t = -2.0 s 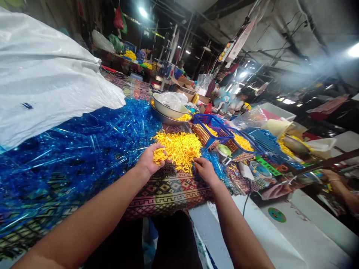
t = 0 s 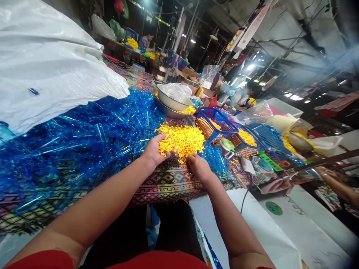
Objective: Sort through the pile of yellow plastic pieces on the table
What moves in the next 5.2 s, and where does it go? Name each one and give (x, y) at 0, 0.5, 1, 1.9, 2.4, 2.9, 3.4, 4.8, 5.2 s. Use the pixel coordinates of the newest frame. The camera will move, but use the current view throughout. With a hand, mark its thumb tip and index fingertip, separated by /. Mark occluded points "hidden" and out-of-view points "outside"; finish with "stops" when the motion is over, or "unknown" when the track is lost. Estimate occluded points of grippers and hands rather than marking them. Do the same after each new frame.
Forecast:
handful of yellow plastic pieces: (165, 146) (166, 148) (170, 149) (180, 144) (208, 131) hidden hidden hidden hidden
left hand: (166, 135)/(170, 138) (168, 137)/(171, 139) (169, 138)/(173, 141) (183, 134)/(184, 135) (210, 123)/(210, 124) unknown
right hand: (190, 161)/(188, 163) (194, 149)/(194, 148) (181, 145)/(180, 143) (200, 177)/(196, 175) (194, 179)/(191, 177) (194, 178)/(193, 179) (195, 176)/(193, 179) (183, 160)/(181, 159) (182, 160)/(182, 161)

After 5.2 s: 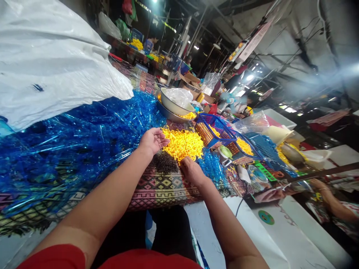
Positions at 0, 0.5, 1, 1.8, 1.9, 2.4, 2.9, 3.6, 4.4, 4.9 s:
left hand: (160, 130)/(161, 131) (157, 128)/(158, 129) (158, 128)/(159, 130) (154, 126)/(155, 126) (155, 126)/(155, 126) (156, 127)/(156, 127) (157, 128)/(157, 127) (158, 129)/(159, 129) (160, 131)/(161, 130) (164, 134)/(164, 134)
right hand: (181, 165)/(181, 166) (178, 153)/(175, 151) (173, 152)/(173, 151) (161, 147)/(160, 140) (164, 145)/(165, 141) (189, 137)/(191, 137) (164, 145)/(163, 140) (179, 148)/(177, 141) (201, 139)/(200, 136) (191, 151)/(195, 137)

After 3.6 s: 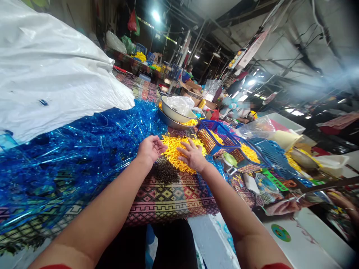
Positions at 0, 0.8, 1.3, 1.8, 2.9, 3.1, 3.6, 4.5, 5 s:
left hand: (159, 138)/(159, 137) (160, 139)/(161, 138) (164, 142)/(165, 143) (164, 143)/(164, 143) (167, 144)/(167, 145) (167, 144)/(167, 145) (167, 144)/(167, 146) (172, 148)/(174, 150) (170, 146)/(173, 146)
right hand: (181, 156)/(179, 148) (203, 146)/(202, 143) (193, 159)/(197, 144) (190, 146)/(188, 138) (189, 152)/(184, 146) (188, 150)/(182, 146) (193, 149)/(192, 152) (194, 139)/(196, 138) (173, 150)/(175, 148)

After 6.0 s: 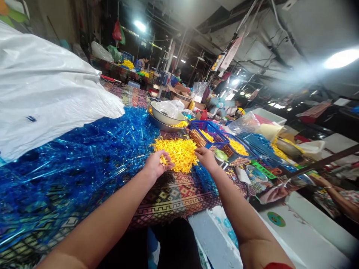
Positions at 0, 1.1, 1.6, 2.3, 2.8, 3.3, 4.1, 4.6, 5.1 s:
right hand: (195, 152)/(194, 150) (188, 151)/(189, 150) (189, 147)/(192, 146) (226, 128)/(242, 117) (193, 175)/(194, 176) (195, 168)/(194, 170) (180, 167)/(179, 169) (183, 153)/(179, 152) (182, 155)/(181, 154)

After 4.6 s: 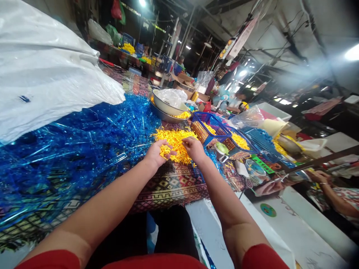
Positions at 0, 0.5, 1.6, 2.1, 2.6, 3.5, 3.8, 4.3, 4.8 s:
handful of yellow plastic pieces: (165, 151) (164, 150) (166, 152) (166, 151) (165, 151) (163, 149) (163, 148) (157, 143) (159, 145)
right hand: (184, 144)/(180, 143) (183, 147)/(182, 146) (183, 145)/(182, 147) (181, 141)/(179, 142) (180, 150)/(180, 151) (185, 155)/(184, 154) (184, 154)/(184, 157) (179, 149)/(178, 150) (184, 147)/(181, 146)

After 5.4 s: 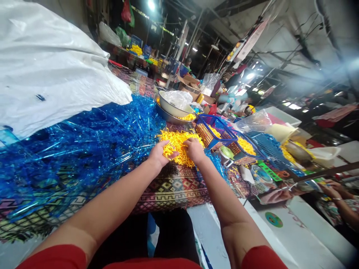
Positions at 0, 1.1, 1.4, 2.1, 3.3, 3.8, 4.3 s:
left hand: (169, 141)/(170, 142) (169, 140)/(170, 142) (169, 141)/(170, 143) (170, 141)/(172, 143) (169, 140)/(174, 141) (168, 140)/(172, 143) (167, 132)/(170, 134)
right hand: (184, 146)/(183, 145) (184, 140)/(183, 140) (188, 138)/(188, 138) (188, 141)/(190, 141) (176, 151)/(174, 152) (193, 152)/(191, 152) (188, 145)/(179, 146)

